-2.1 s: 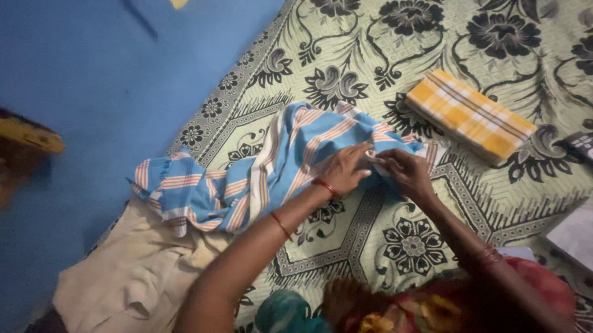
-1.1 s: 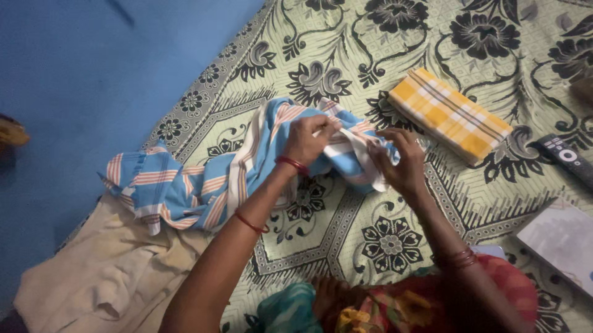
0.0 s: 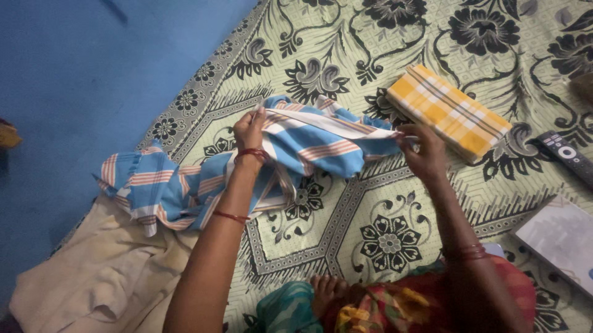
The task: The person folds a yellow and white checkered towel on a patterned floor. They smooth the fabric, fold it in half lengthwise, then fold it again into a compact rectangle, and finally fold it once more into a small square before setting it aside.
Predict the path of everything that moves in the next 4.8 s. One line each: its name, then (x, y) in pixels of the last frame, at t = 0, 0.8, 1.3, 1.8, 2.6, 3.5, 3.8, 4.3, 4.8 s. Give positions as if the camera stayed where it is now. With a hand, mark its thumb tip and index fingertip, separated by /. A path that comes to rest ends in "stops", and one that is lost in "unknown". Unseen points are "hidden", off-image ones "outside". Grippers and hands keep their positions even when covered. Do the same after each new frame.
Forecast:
blue striped towel: (283, 157) (281, 153) (282, 160) (285, 158) (288, 160) (274, 162) (276, 160) (267, 162) (271, 162)
left hand: (261, 108)/(267, 113) (238, 106)/(243, 113) (263, 129)/(261, 125) (262, 110)/(266, 113) (276, 114)/(280, 112) (401, 148)/(403, 118) (380, 160)/(375, 154) (337, 120)/(330, 124) (368, 136)/(372, 132)
right hand: (400, 142)/(399, 130) (415, 141)/(419, 138) (453, 119)/(443, 118) (454, 124)/(442, 128) (452, 129)/(452, 120) (434, 129)/(429, 122) (445, 125)/(442, 130) (478, 128)/(466, 131) (393, 138)/(393, 130)

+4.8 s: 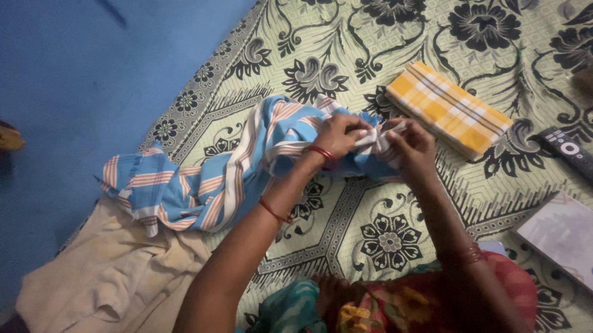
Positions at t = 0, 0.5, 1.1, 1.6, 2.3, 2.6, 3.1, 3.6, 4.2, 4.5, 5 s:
blue striped towel: (269, 162) (267, 164) (267, 161) (268, 160) (268, 162) (267, 160) (263, 158) (271, 161) (276, 159) (316, 151) (355, 142)
left hand: (365, 134)/(369, 129) (366, 142)/(369, 133) (338, 131)/(336, 125) (369, 137)/(368, 133) (324, 136)/(324, 134) (318, 137)/(319, 134) (322, 113)/(321, 111) (367, 135)/(367, 132) (338, 153)/(340, 149) (303, 136)/(305, 141) (246, 137)/(258, 127)
right hand: (391, 134)/(390, 127) (381, 136)/(378, 131) (454, 120)/(444, 120) (367, 147)/(364, 142) (407, 128)/(406, 137) (450, 118)/(444, 128) (424, 127)/(422, 135) (367, 148)/(368, 147) (389, 134)/(387, 143) (447, 116)/(442, 127) (562, 120)/(548, 134)

